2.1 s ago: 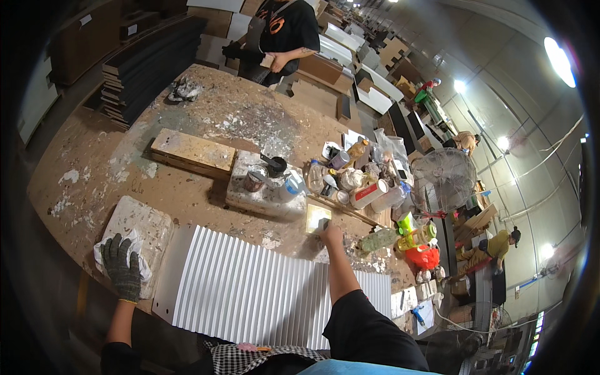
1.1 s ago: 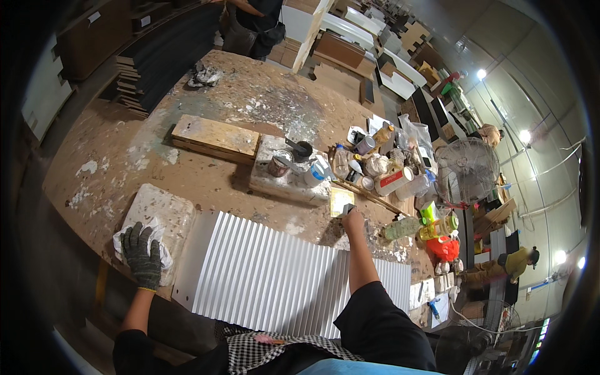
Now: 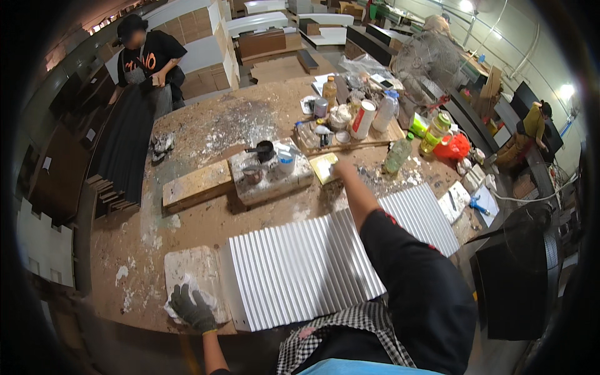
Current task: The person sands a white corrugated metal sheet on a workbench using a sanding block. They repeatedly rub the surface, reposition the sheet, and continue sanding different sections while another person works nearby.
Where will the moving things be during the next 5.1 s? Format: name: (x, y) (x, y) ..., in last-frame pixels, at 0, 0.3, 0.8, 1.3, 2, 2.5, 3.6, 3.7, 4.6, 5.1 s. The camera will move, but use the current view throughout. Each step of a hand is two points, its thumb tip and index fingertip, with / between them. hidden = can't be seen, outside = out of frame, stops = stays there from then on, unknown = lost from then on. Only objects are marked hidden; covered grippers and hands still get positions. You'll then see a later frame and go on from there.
grey sanding block: (333, 169) (336, 130) (332, 265) (272, 298) (291, 280) (267, 301) (196, 272) (196, 273) (197, 275) (280, 204)
white rag: (191, 301) (196, 288) (198, 289) (206, 280) (206, 282) (207, 282) (216, 274) (214, 275) (216, 276) (210, 278)
left hand: (193, 292)/(185, 286) (201, 278)/(192, 272) (206, 275)/(195, 269) (219, 279)/(212, 266) (229, 284)/(220, 272) (232, 284)/(223, 274) (234, 280)/(226, 264) (234, 280)/(227, 265) (233, 277)/(228, 266) (236, 273)/(232, 264)
right hand: (334, 172)/(336, 170) (337, 117)/(344, 129) (329, 253)/(320, 268) (270, 289)/(262, 305) (293, 271)/(279, 280) (273, 290)/(253, 303) (202, 270)/(191, 272) (203, 270)/(192, 273) (204, 271)/(192, 273) (270, 224)/(289, 205)

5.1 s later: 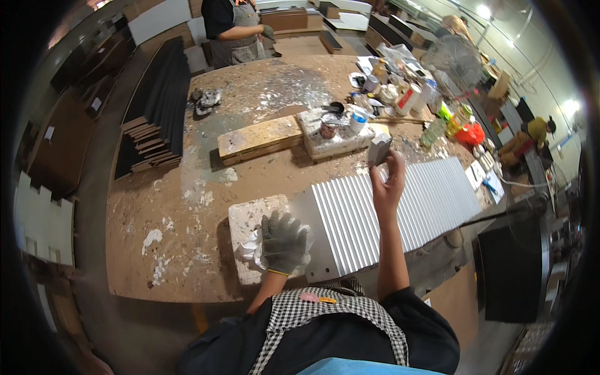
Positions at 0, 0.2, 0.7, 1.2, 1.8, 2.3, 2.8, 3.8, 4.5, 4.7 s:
grey sanding block: (379, 150) (424, 164) (323, 240) (374, 273) (381, 269) (475, 224) (460, 180) (445, 154) (460, 176) (447, 153)
white rag: (273, 245) (275, 244) (268, 244) (265, 238) (271, 239) (270, 245) (254, 245) (246, 263) (249, 267) (252, 262)
left hand: (305, 234)/(298, 226) (304, 231)/(298, 222) (301, 234)/(297, 219) (290, 225)/(287, 216) (287, 224)/(289, 216) (282, 224)/(280, 218) (268, 223)/(260, 218) (253, 239)/(246, 235) (252, 242)/(244, 238) (255, 237)/(247, 234)
right hand: (370, 168)/(386, 151) (410, 171)/(433, 167) (339, 246)/(313, 233) (384, 280)/(362, 260) (387, 264)/(371, 257) (474, 222)/(475, 217) (461, 186)/(459, 174) (446, 158)/(443, 149) (459, 183)/(458, 173) (449, 158)/(447, 148)

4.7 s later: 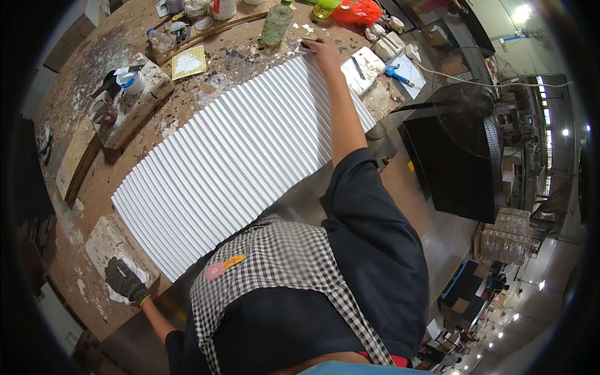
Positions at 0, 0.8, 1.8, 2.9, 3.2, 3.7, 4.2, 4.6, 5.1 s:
grey sanding block: (306, 46) (318, 124) (325, 143) (195, 148) (199, 144) (173, 43) (128, 259) (175, 196) (196, 116)
right hand: (310, 52)/(303, 40) (323, 133)/(314, 121) (331, 151)/(321, 139) (204, 163)/(174, 157) (207, 151)/(198, 133) (173, 49)/(164, 45) (125, 248)/(129, 255) (169, 192)/(171, 202) (209, 109)/(189, 121)

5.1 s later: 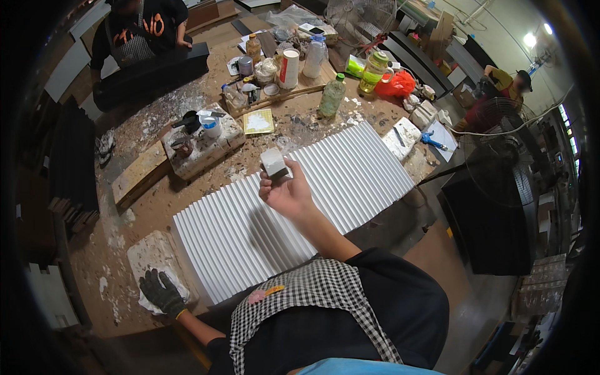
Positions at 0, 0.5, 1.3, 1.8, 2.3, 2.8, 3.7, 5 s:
grey sanding block: (274, 163) (286, 121) (287, 220) (356, 84) (300, 216) (222, 252) (291, 191) (324, 139)
white rag: (162, 291) (162, 288) (159, 288) (156, 293) (157, 292) (158, 293) (132, 302) (132, 302)
left hand: (159, 273)/(153, 270) (159, 273)/(153, 270) (162, 272)/(156, 270) (163, 273)/(156, 270) (164, 274)/(157, 270) (160, 275)/(154, 272) (144, 256)/(127, 228) (197, 217)/(160, 173)
right hand: (285, 160)/(267, 166) (282, 148)/(297, 115) (301, 212)/(267, 231) (367, 101)/(351, 82) (318, 214)/(275, 204) (241, 259)/(211, 243) (316, 205)/(280, 183) (330, 151)/(336, 127)

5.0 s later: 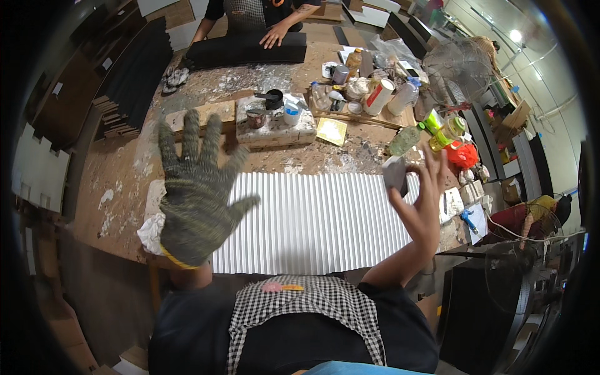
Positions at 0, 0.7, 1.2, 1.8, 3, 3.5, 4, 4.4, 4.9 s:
grey sanding block: (395, 175) (386, 180) (331, 232) (229, 287) (245, 179) (176, 238) (232, 222) outside (131, 253)
white rag: (153, 232) (153, 232) (153, 232) (156, 244) (151, 241) (134, 235) (148, 239) stops
left hand: (257, 191)/(242, 132) (203, 289)/(255, 249) (156, 196)/(138, 179) (167, 215)/(162, 205) (191, 223)/(189, 212) (188, 233)/(185, 216) stops
right hand: (395, 189)/(408, 170) (368, 195)/(397, 161) (338, 251)/(326, 218) (243, 287)/(214, 277) (229, 195)/(252, 165) (182, 235)/(170, 229) (229, 236)/(233, 211) (222, 371)/outside (143, 268)/(127, 237)

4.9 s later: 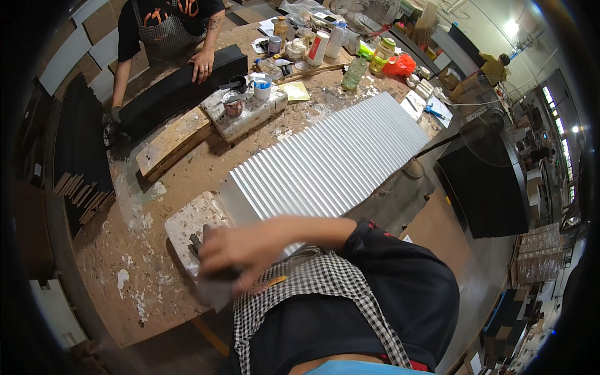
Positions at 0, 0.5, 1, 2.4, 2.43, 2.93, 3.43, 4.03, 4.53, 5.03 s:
grey sanding block: (217, 286) (469, 233) (205, 251) (206, 299) (223, 256) (271, 151) (243, 102) (311, 224) (311, 90) (291, 95)
white rag: (219, 260) (219, 262) (202, 268) (220, 269) (215, 264) (218, 257) (222, 255) (222, 256) (222, 251) (220, 261)
left hand: (232, 237)/(221, 227) (235, 237)/(218, 228) (236, 236)/(223, 225) (219, 241)/(209, 236) (221, 240)/(212, 235) (229, 238)/(220, 235) (231, 238)/(222, 235) (226, 236)/(219, 233) (219, 239)/(213, 235) (213, 249)/(207, 248)
right hand: (239, 291)/(202, 274) (435, 271)/(492, 202) (208, 233)/(193, 254) (278, 317)/(194, 261) (311, 269)/(216, 217) (288, 149)/(279, 123) (277, 89)/(242, 113) (323, 224)/(292, 219) (303, 96)/(299, 90) (294, 102)/(286, 96)

